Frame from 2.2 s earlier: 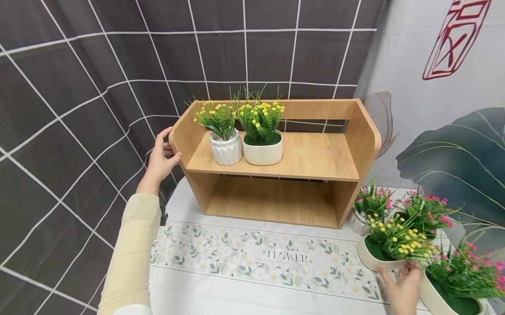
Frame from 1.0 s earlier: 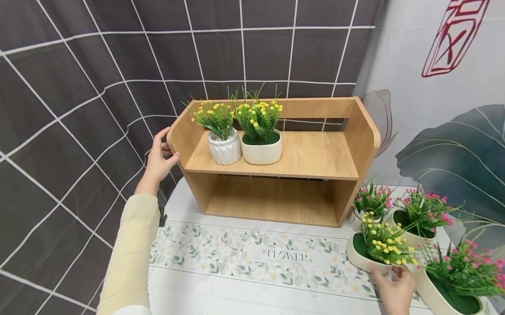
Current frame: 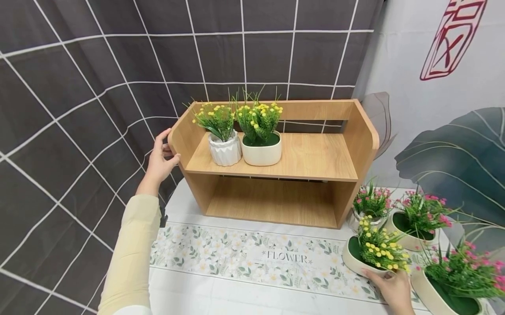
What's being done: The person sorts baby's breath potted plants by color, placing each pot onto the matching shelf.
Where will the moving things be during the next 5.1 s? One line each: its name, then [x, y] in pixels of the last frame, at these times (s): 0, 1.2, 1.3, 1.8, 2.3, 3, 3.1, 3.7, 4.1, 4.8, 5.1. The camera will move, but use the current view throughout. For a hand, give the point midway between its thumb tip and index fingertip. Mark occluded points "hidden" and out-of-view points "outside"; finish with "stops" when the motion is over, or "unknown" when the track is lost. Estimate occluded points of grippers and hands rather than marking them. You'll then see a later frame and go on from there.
yellow flowers in cream oval pot: [373, 254] [357, 247] [357, 244] [358, 230] [357, 213] [343, 179] [342, 175] [328, 163] [323, 157] [319, 146] [316, 142]
right hand: [380, 278] [367, 257] [368, 254] [367, 245] [369, 227] [353, 194] [351, 190] [338, 177] [331, 167] [332, 156] [329, 151]

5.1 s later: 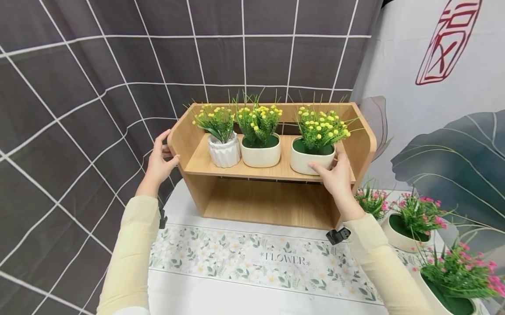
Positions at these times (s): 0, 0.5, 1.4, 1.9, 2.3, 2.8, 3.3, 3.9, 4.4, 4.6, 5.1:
left hand: [175, 143] [175, 143] [174, 145] [177, 151] [178, 154] [181, 158] stops
right hand: [327, 153] [324, 149] [335, 165] [351, 191] [365, 212] [375, 228] [376, 229] [379, 223] [373, 218] stops

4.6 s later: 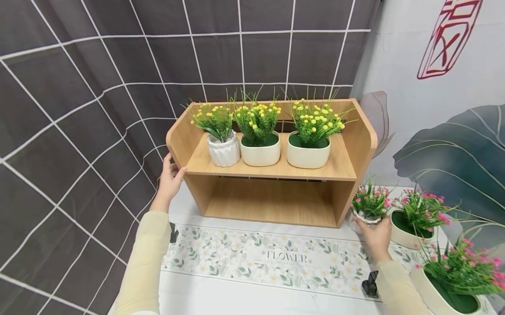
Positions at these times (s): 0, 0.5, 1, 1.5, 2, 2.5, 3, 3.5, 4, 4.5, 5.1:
pink flowers in white ribbed round pot: [369, 207] [369, 209] [370, 219] [368, 228] [360, 237] [340, 239] [314, 235] [291, 228] [280, 217] [277, 210] [274, 207]
right hand: [375, 215] [374, 216] [376, 227] [378, 238] [370, 248] [350, 251] [324, 247] [303, 239] [290, 227] [287, 218] [285, 214]

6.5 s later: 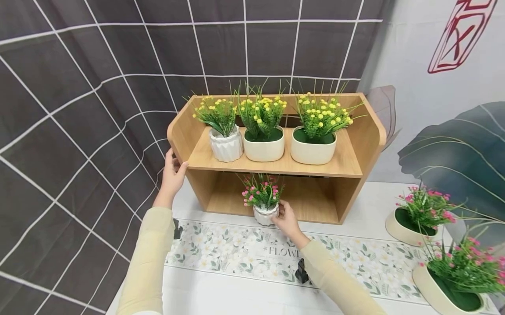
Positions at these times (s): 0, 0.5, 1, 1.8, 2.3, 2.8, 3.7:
pink flowers in white ribbed round pot: [264, 202] [256, 200] [249, 199] [241, 196] [238, 194] stops
right hand: [279, 211] [269, 210] [263, 209] [255, 208] [254, 207] [255, 208] [268, 224]

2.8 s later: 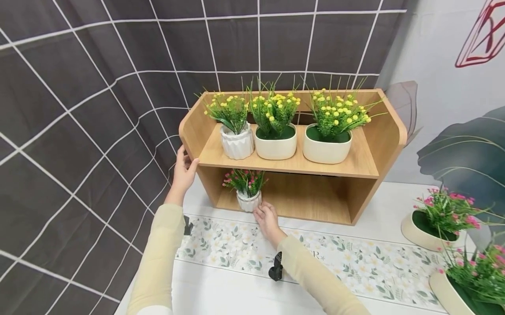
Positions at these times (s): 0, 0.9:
right hand: [265, 205] [279, 223]

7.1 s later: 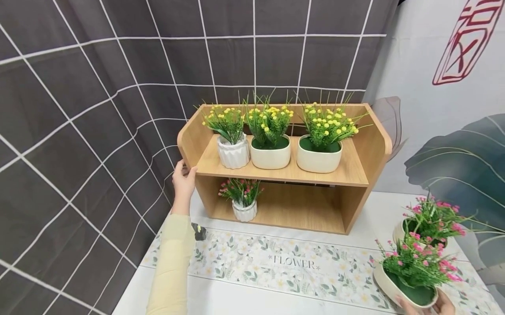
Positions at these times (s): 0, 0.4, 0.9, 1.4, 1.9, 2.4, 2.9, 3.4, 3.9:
pink flowers in cream oval pot: [411, 277] [382, 265] [350, 250] [331, 234] [311, 223] [302, 219] [297, 213] [290, 208] [283, 205]
right hand: [421, 290] [390, 277] [366, 264] [343, 248] [323, 235] [315, 230] [311, 223] [304, 219] [297, 215]

